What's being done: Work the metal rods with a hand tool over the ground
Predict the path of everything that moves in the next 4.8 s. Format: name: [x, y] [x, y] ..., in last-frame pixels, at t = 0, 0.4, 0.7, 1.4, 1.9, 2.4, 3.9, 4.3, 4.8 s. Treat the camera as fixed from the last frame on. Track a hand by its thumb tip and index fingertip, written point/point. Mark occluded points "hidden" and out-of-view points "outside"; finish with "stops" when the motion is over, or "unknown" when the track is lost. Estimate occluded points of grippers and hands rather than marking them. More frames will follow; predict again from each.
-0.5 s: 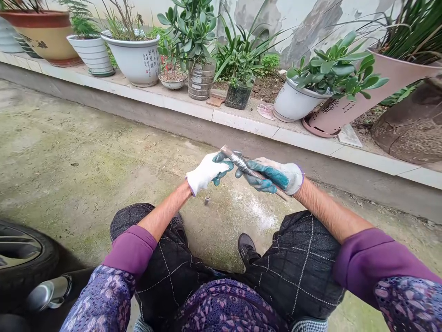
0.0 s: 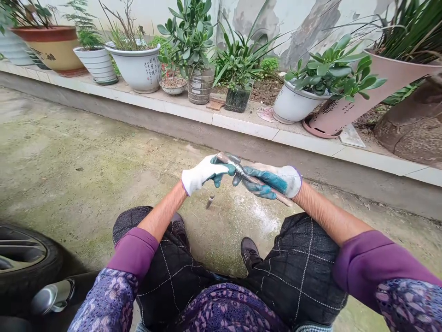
metal rod wound with white line: [253, 180] [242, 161] [247, 172] [246, 156] [247, 187] [247, 157] [243, 157] [248, 171] [247, 165]
left hand: [234, 171]/[233, 169] [235, 155]/[230, 159] [234, 160]/[228, 163] [231, 165]/[235, 163] [229, 173]/[232, 173] [233, 167]/[234, 166] [229, 169]/[232, 168] [225, 170]/[229, 170] [232, 170]/[233, 171]
right hand: [242, 172]/[237, 184] [239, 165]/[236, 161] [235, 166]/[232, 172] [240, 156]/[243, 160] [241, 189]/[243, 191] [241, 160]/[241, 159] [236, 162]/[237, 162] [240, 173]/[238, 174] [243, 172]/[244, 173]

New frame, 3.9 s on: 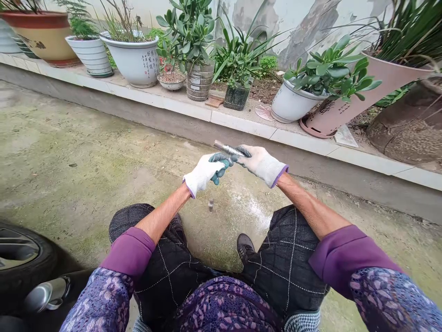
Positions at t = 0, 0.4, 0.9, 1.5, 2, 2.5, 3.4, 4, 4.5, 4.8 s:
metal rod wound with white line: [242, 155] [247, 170] [246, 163] [238, 159] [224, 167] [206, 157] [213, 176] [199, 157] [200, 160] [200, 161]
metal rod tied with thin line: [211, 205] [208, 207] [208, 201] [205, 202] [220, 196] [217, 202] [243, 200] [227, 198] [242, 204] [233, 202]
left hand: [228, 167]/[231, 166] [225, 168]/[228, 168] [231, 168]/[232, 169] [218, 154]/[216, 148] [232, 154]/[226, 155] [218, 151]/[214, 158] [221, 182]/[224, 173] [212, 162]/[207, 162] unknown
right hand: [235, 160]/[236, 160] [240, 172]/[237, 172] [242, 170]/[243, 171] [228, 155]/[230, 158] [220, 164]/[220, 157] [217, 171]/[209, 164] [239, 158]/[234, 162] [222, 172]/[216, 175] [236, 162]/[229, 165] [222, 173]/[216, 177]

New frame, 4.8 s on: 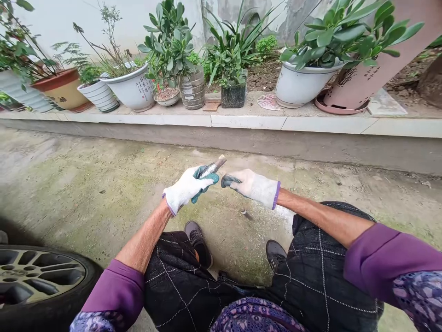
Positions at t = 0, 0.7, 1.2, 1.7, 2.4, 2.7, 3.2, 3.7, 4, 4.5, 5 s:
metal rod wound with white line: [201, 177] [188, 183] [209, 180] [197, 186] [199, 183] [209, 189] [193, 180] [208, 181] [199, 182] [204, 185] [204, 183]
metal rod tied with thin line: [246, 214] [235, 211] [244, 209] [241, 216] [240, 219] [245, 210] [245, 212] [244, 214] [242, 210] [232, 205] [239, 210]
left hand: [219, 180]/[217, 179] [206, 186]/[201, 183] [225, 185]/[220, 180] [209, 187]/[208, 183] [214, 184]/[213, 180] [222, 194]/[220, 191] [206, 178]/[204, 176] [225, 189]/[223, 187] [210, 179]/[210, 179] [212, 185]/[211, 184] [213, 181]/[214, 181]
right hand: [229, 183]/[223, 188] [228, 186]/[225, 186] [235, 182]/[233, 185] [229, 178]/[226, 179] [230, 183]/[229, 183] [231, 175]/[229, 180] [221, 183]/[219, 186] [231, 174]/[228, 179] [228, 186]/[227, 188] [225, 176]/[221, 181] [234, 180]/[233, 180]

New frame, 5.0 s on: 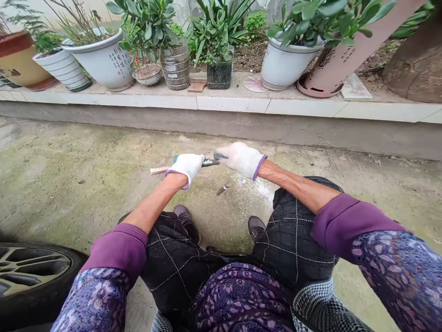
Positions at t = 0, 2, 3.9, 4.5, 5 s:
metal rod wound with white line: [189, 166] [198, 161] hidden [197, 149] [194, 157]
metal rod tied with thin line: [223, 189] [229, 199] [236, 193] [228, 173] [230, 177]
left hand: [198, 164]/[199, 164] [209, 158]/[209, 158] unknown
right hand: [219, 161]/[218, 162] [227, 161]/[228, 164] [215, 171]/[215, 174] [222, 160]/[222, 160] [222, 152]/[218, 148]

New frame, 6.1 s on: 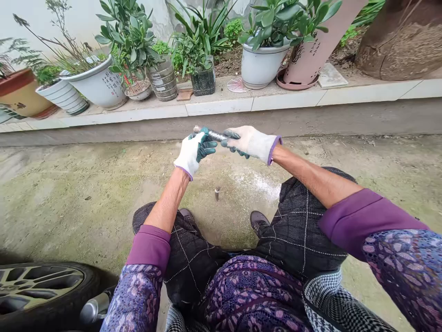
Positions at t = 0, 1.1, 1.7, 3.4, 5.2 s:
metal rod wound with white line: [226, 139] [258, 134] [252, 139] [254, 154] [256, 169]
metal rod tied with thin line: [217, 193] [242, 204] [242, 193] [234, 201] [234, 196]
left hand: [209, 129]/[210, 133] [242, 137]/[235, 138] [240, 137]/[236, 138] [240, 165]/[240, 166] [241, 170]/[242, 161]
right hand: [223, 145]/[223, 144] [251, 144]/[247, 133] [247, 144]/[244, 130] [251, 161]/[252, 158] [254, 175]/[254, 174]

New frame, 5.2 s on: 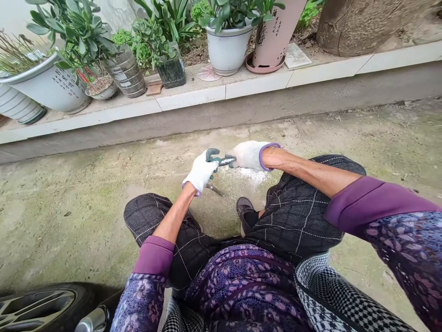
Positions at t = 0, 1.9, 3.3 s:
left hand: [218, 163]/[219, 154] [216, 170]/[217, 169] [212, 170]/[213, 170]
right hand: [232, 166]/[232, 165] [223, 162]/[223, 159] unknown

